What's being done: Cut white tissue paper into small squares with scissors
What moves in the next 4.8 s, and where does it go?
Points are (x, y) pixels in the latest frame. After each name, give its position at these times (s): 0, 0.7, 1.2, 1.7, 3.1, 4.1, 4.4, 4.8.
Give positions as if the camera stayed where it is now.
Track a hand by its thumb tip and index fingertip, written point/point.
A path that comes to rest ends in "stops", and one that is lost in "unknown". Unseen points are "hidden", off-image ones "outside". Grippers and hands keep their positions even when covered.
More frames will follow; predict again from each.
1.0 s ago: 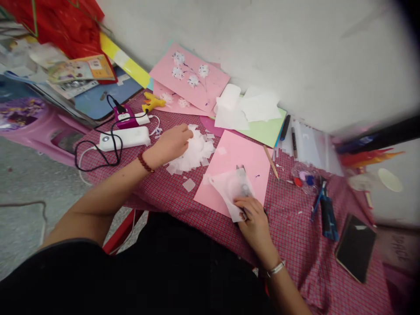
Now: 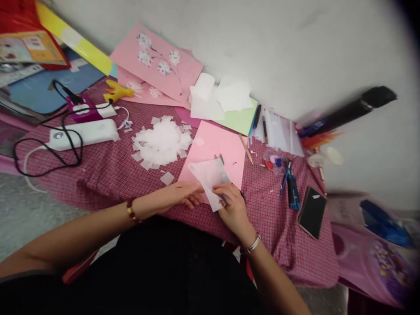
black-handled scissors: (224, 178) (223, 182) (246, 231) hidden (252, 207) (240, 192) (241, 195) (239, 191)
white tissue sheet: (210, 179) (233, 138) (216, 171) (218, 173) (219, 176) (221, 178) stops
left hand: (202, 185)/(202, 198) (222, 131)/(235, 129) (214, 174)/(219, 176) (210, 187)/(210, 190) (221, 193)/(218, 197) (223, 195)/(219, 198) stops
right hand: (218, 197)/(211, 194) (227, 197)/(229, 181) (270, 257)/(246, 224) unknown

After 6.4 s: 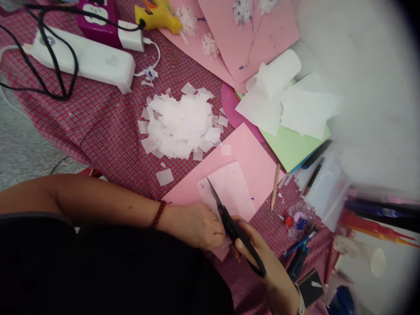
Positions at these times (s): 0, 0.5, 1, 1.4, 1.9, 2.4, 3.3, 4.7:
black-handled scissors: (230, 225) (239, 231) (215, 237) (203, 219) (207, 186) (201, 186) (201, 181) hidden
white tissue sheet: (229, 192) (233, 184) stops
narrow white tissue strip: hidden (233, 250) (160, 184) (167, 160) (157, 149) (157, 141) (156, 137) (163, 126)
left hand: (218, 240)/(210, 240) (231, 237)/(227, 241) (185, 171)/(195, 152) (169, 164)/(195, 140) (167, 148)/(163, 155) (172, 140)/(158, 147) (164, 136)/(155, 141) (167, 131)/(155, 135)
right hand: (232, 238)/(223, 223) (235, 244)/(222, 230) (223, 283)/(208, 248) (186, 231)/(193, 197) (201, 205)/(200, 188) (204, 213)/(193, 197) (202, 202)/(193, 191) unknown

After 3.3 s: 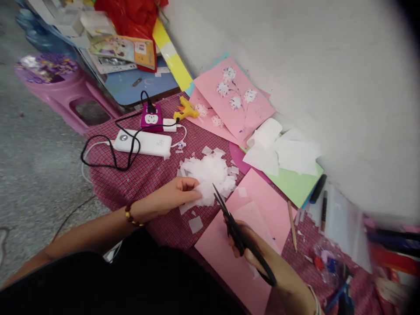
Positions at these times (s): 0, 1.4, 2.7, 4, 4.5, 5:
black-handled scissors: (236, 230) hidden (231, 225) hidden (224, 219) (226, 214)
narrow white tissue strip: (198, 196) (202, 188) (201, 181) (194, 177) (201, 182) (198, 178)
left hand: (205, 195)/(196, 198) (207, 191)/(196, 194) (203, 184)/(200, 185) (198, 180)/(199, 159) (204, 190)/(210, 169) (202, 186)/(206, 165)

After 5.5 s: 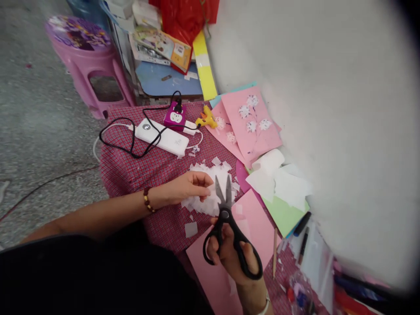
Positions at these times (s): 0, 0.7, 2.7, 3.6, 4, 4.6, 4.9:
black-handled scissors: (228, 223) (275, 293) (269, 259) stops
white tissue sheet: (239, 229) (239, 229) (231, 261) (232, 258) (233, 258) (226, 266) (222, 263)
left hand: (211, 193)/(212, 188) (208, 180)/(203, 174) (208, 275)/(224, 277) (227, 258)/(215, 253) (228, 255)/(215, 247) (219, 247)/(210, 246) (218, 241)/(209, 239)
right hand: (248, 242)/(219, 223) outside/(255, 279) (225, 298)/(219, 277) (221, 292)/(237, 271) (234, 291)/(248, 269) (243, 290)/(240, 289) (237, 286)/(239, 277)

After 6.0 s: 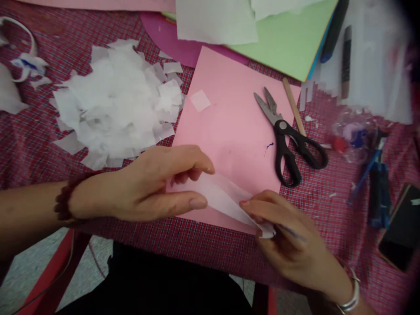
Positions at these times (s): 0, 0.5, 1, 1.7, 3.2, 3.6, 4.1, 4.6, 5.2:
white tissue sheet: (223, 197) (214, 199) (234, 199) (234, 184) (229, 179) (220, 183) (222, 181) stops
left hand: (207, 204)/(208, 186) (200, 217)/(215, 185) (216, 157)/(197, 176) (195, 211)/(202, 202) unknown
right hand: (263, 228)/(239, 207) (258, 239)/(231, 245) (318, 186)/(308, 165) (266, 224)/(254, 203) (274, 220)/(264, 218) (258, 216)/(249, 215) (254, 206)/(254, 218) (252, 204)/(255, 217) (254, 199)/(256, 211)

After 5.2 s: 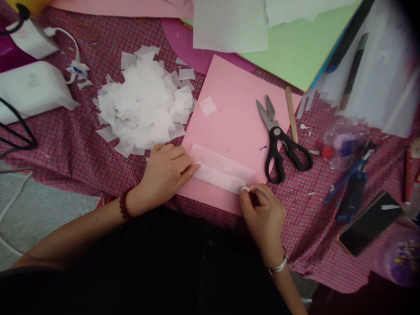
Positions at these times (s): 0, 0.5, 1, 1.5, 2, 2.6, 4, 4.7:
left hand: (197, 164)/(184, 171) (196, 164)/(183, 173) (193, 164)/(190, 165) (179, 160)/(189, 149) (199, 181)/(207, 154) (195, 155)/(209, 137) (201, 150)/(214, 137) (205, 168)/(216, 155)
right hand: (243, 188)/(244, 197) (241, 188)/(244, 197) (240, 189)/(246, 194) (239, 188)/(244, 196) (251, 191)/(252, 198) (248, 181)/(248, 187) (240, 197)/(234, 181) (232, 190)/(226, 177)

